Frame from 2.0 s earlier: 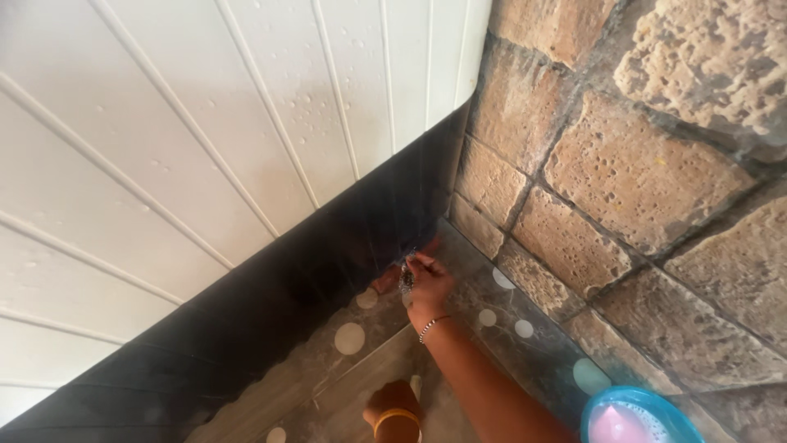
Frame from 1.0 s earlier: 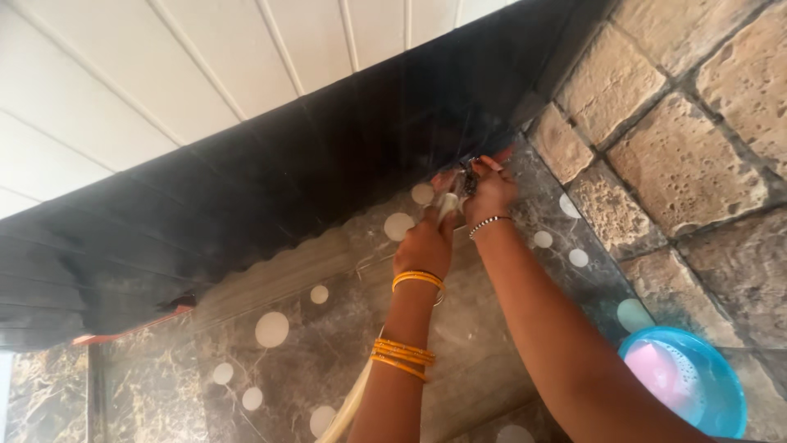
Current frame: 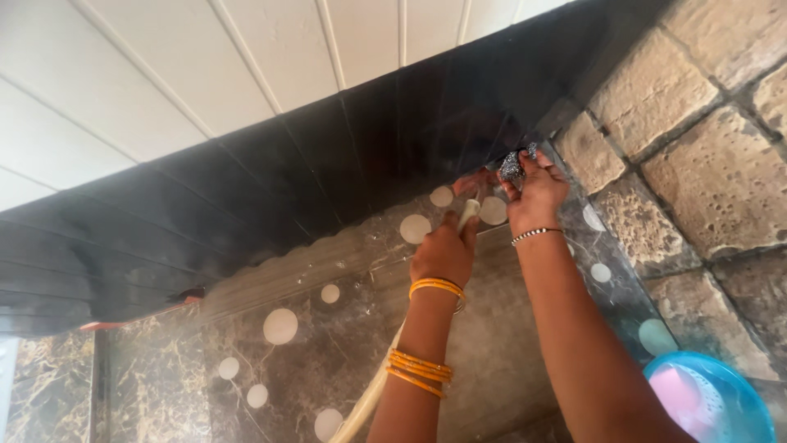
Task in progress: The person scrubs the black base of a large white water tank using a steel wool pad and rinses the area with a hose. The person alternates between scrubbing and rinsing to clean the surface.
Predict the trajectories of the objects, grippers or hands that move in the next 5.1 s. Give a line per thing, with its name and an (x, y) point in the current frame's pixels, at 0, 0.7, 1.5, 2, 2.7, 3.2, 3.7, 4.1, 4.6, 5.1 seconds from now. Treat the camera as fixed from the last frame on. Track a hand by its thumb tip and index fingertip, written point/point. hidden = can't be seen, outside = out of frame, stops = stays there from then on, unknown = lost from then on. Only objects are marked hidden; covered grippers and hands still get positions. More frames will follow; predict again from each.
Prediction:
steel wool scrubbing pad: (513, 165) (495, 174) (515, 201) (505, 170) (494, 173) (503, 172) (527, 156) (519, 162) (494, 175) (493, 168)
pale yellow water hose: (469, 214) (470, 212) (476, 218) (479, 217) (471, 221) (471, 215) (477, 211) (491, 206) (499, 200) (495, 199)
left hand: (475, 218)/(457, 223) (477, 218)/(457, 219) (488, 225)/(467, 221) (488, 224)/(466, 227) (481, 226)/(460, 231) (482, 224)/(461, 230) (487, 219)/(465, 224) (502, 208)/(476, 204) (509, 203)/(486, 209) (507, 205)/(485, 213)
right hand: (524, 160)/(528, 155) (505, 168)/(511, 163) (532, 182)/(521, 182) (515, 154)/(526, 149) (515, 156)/(519, 157) (519, 160)/(523, 159) (530, 152)/(534, 157) (522, 156)/(521, 160) stops

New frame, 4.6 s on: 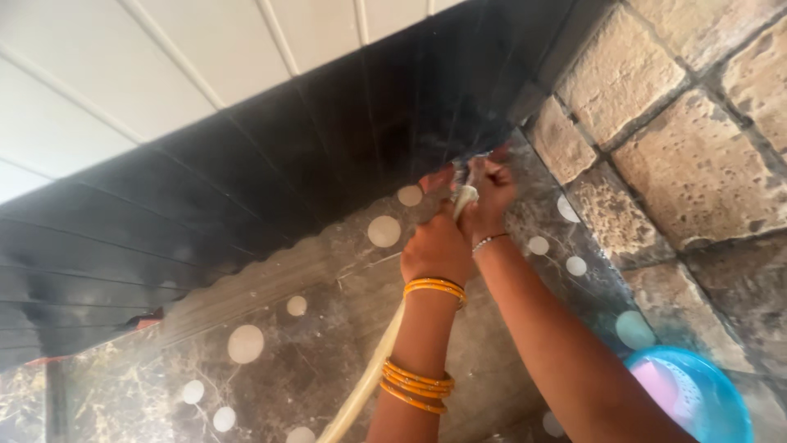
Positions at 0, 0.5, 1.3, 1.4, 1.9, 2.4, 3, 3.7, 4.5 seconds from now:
steel wool scrubbing pad: (464, 170) (462, 163) (462, 163) (463, 164) (461, 167) (471, 164) (474, 162) (441, 178) (437, 175)
pale yellow water hose: (465, 199) (461, 198) (467, 200) (468, 201) (463, 197) (459, 202) (463, 208) (445, 202) (438, 207)
left hand: (473, 205)/(452, 211) (471, 207)/(451, 214) (478, 210)/(455, 215) (478, 211)/(454, 216) (473, 209)/(449, 214) (468, 208)/(447, 215) (470, 214)/(448, 220) (454, 208)/(433, 217) (448, 216)/(428, 223)
right hand: (490, 152)/(490, 154) (488, 149)/(491, 152) (480, 145)/(477, 147) (476, 144)/(477, 145) (473, 157)/(471, 160) (487, 146)/(486, 149) (490, 151)/(486, 152) (460, 174)/(455, 172) (446, 156)/(450, 155)

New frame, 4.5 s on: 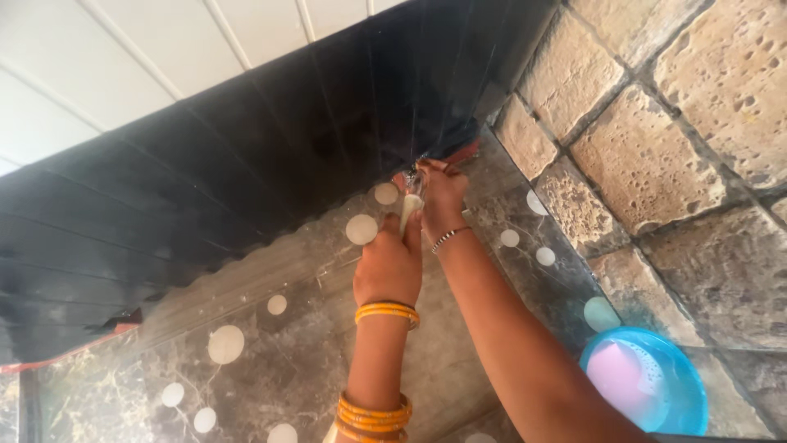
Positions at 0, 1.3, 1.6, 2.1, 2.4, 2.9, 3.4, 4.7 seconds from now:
pale yellow water hose: (411, 208) (419, 221) (419, 221) (416, 220) (418, 221) (418, 222) (414, 219) (418, 226)
left hand: (419, 215)/(403, 224) (427, 226)/(406, 230) (428, 228)/(406, 234) (426, 228)/(404, 235) (430, 226)/(406, 235) (428, 229)/(406, 239) (423, 226)/(401, 231) (425, 232)/(408, 238)
right hand: (421, 160)/(425, 160) (422, 164)/(426, 165) (419, 161)/(426, 164) (418, 162)/(421, 163) (424, 151)/(433, 155) (418, 164)/(426, 163) (426, 156)/(433, 156) (437, 170)/(441, 170)

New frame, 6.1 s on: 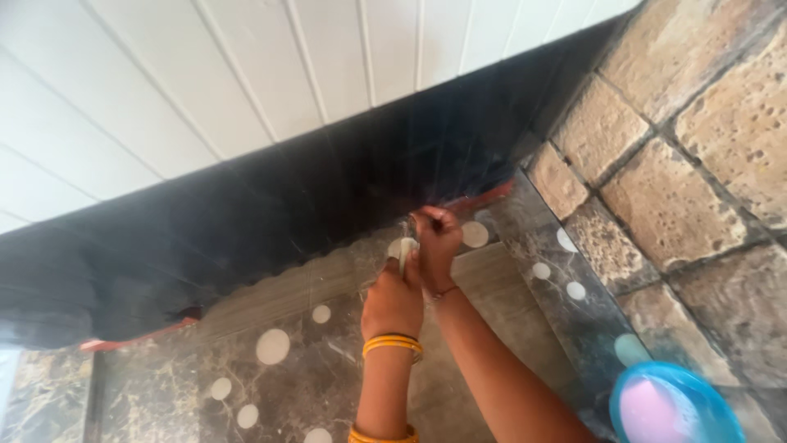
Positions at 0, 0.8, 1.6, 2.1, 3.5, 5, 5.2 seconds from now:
steel wool scrubbing pad: (416, 225) (431, 238) (420, 214) (424, 230) (424, 220) (419, 215) (423, 211)
pale yellow water hose: (407, 250) (405, 254) (396, 231) (406, 229) stops
left hand: (416, 252)/(404, 268) (410, 254)/(391, 267) (398, 226)/(384, 239) (406, 226)/(388, 238) (409, 225)/(391, 239) (416, 229)/(399, 245) (417, 227)/(400, 243)
right hand: (421, 211)/(428, 209) (443, 225)/(434, 221) (440, 197)/(432, 194) (426, 207)/(431, 205) stops

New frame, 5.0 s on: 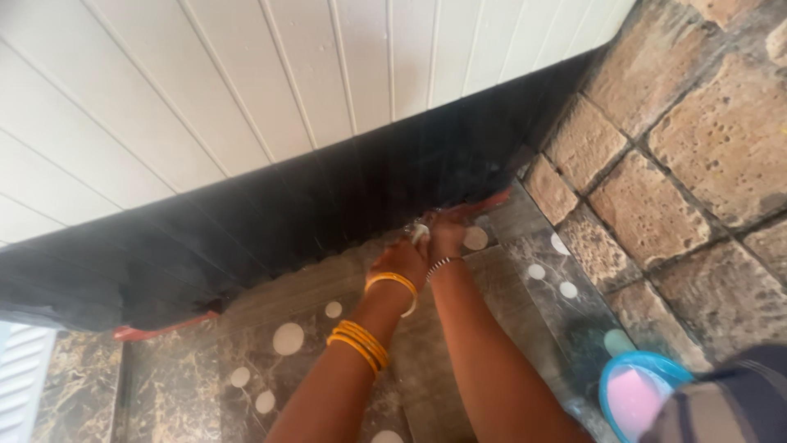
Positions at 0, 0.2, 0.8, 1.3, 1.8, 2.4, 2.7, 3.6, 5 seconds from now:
steel wool scrubbing pad: (424, 224) (429, 220) (432, 223) (434, 221) (442, 226) (430, 223) (434, 222) (444, 219) (445, 212)
pale yellow water hose: (419, 235) (420, 232) (421, 232) (419, 230) (429, 238) (437, 222) stops
left hand: (425, 235)/(408, 250) (426, 233)/(409, 249) (427, 234)/(410, 248) (427, 232)/(410, 248) (436, 239)/(417, 252) (451, 228)/(431, 244) stops
right hand: (430, 212)/(432, 209) (433, 217)/(433, 213) (438, 210)/(440, 210) (441, 206)/(445, 204) (445, 209)/(450, 207) (438, 226)/(442, 224) (444, 218)/(446, 218) (446, 217)/(445, 218) (450, 207)/(451, 207)

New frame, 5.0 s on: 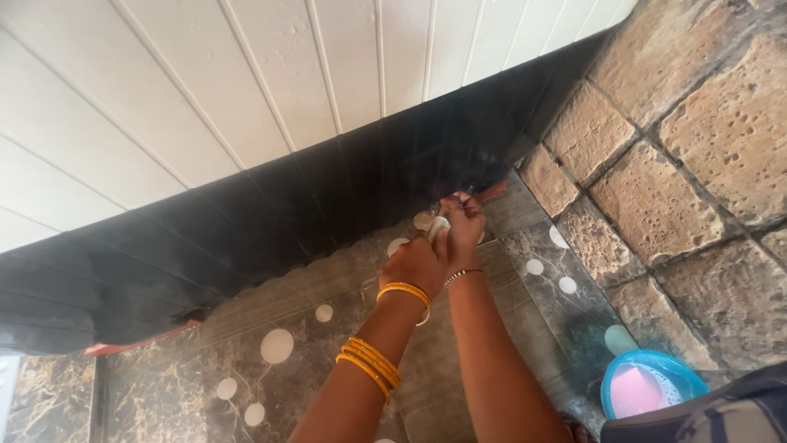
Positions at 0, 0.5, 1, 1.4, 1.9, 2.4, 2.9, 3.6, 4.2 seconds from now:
steel wool scrubbing pad: (443, 209) (451, 212) (440, 217) (443, 212) (450, 216) (459, 212) (451, 222) (442, 220) (426, 227)
pale yellow water hose: (438, 228) (443, 230) (448, 232) (439, 229) (434, 231) (445, 238) (443, 240) (437, 237) (422, 247)
left hand: (445, 233)/(425, 250) (449, 232)/(427, 247) (453, 236)/(434, 249) (446, 231)/(426, 246) (440, 232)/(424, 246) (451, 239)/(431, 252) (449, 240)/(430, 258) (445, 239)/(425, 254) (427, 249)/(412, 264)
right hand: (447, 203)/(449, 204) (461, 208)/(463, 203) (457, 200)/(455, 200) (454, 203)/(451, 205) (456, 206)/(458, 205) (470, 200)/(470, 199) (461, 204)/(460, 208) (452, 211)/(452, 212) (430, 224)/(429, 224)

